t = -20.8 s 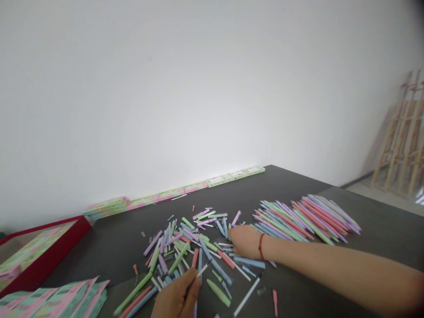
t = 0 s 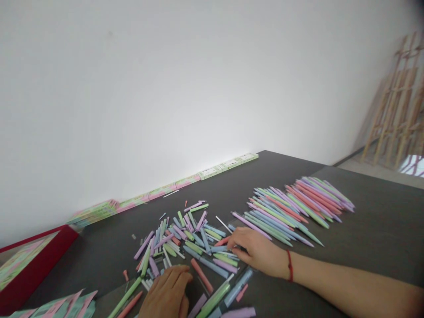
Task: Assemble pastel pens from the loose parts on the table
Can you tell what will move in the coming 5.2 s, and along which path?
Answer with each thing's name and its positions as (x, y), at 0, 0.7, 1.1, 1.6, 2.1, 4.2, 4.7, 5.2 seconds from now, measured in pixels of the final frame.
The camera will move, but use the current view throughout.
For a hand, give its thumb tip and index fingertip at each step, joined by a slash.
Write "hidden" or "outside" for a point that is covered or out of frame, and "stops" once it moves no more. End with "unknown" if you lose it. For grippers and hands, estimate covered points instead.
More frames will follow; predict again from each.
small blue pen plunger: hidden hidden hidden hidden hidden (236, 227) (241, 233) (245, 239)
small pink pen plunger: (242, 292) (242, 292) (242, 292) (242, 292) (242, 292) (242, 292) (242, 292) (247, 282)
left hand: (178, 292)/(193, 280) (211, 264)/(217, 269) (216, 254)/(217, 265) (210, 255)/(214, 260) (224, 258)/(226, 267) unknown
right hand: (233, 250)/(229, 253) (233, 248)/(222, 244) (233, 247)/(225, 246) (235, 246)/(225, 246) (234, 245)/(226, 241) (234, 232)/(234, 240) (237, 239)/(236, 247) (241, 243)/(236, 250)

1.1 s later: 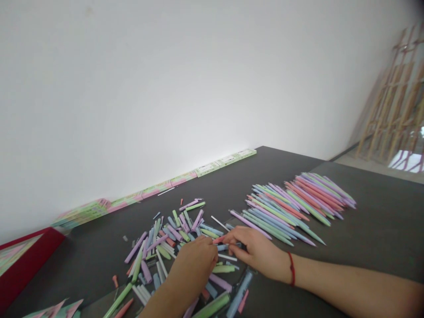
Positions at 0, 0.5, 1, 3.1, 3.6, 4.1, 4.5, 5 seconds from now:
small blue pen plunger: hidden hidden hidden (234, 228) (239, 234) (243, 240) (246, 244) (247, 247)
small pink pen plunger: (243, 301) (243, 301) (243, 301) (243, 301) (243, 301) (247, 288) (247, 279) (247, 279)
left hand: (213, 256)/(214, 268) (207, 257)/(211, 263) (221, 261)/(224, 269) unknown
right hand: (231, 248)/(222, 247) (233, 248)/(222, 248) (232, 246)/(223, 242) (233, 234)/(232, 242) (235, 240)/(234, 248) (240, 246)/(234, 254) (247, 241)/(244, 240) (247, 240)/(244, 247)

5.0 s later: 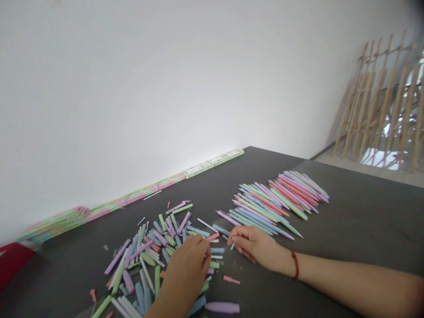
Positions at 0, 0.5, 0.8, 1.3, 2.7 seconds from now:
small blue pen plunger: (233, 246) (229, 242) (229, 245) (227, 248) (212, 274)
coral pen barrel: (212, 238) (208, 239) (208, 245) (207, 254) (207, 254)
left hand: (206, 255)/(211, 260) (205, 279)/(214, 265) (206, 278)/(204, 247) (189, 307)/(187, 264) (202, 277)/(195, 280)
right hand: (232, 240)/(229, 247) (232, 241)/(228, 244) (229, 243)/(227, 248) (231, 248)/(227, 252) (220, 272)/(215, 271)

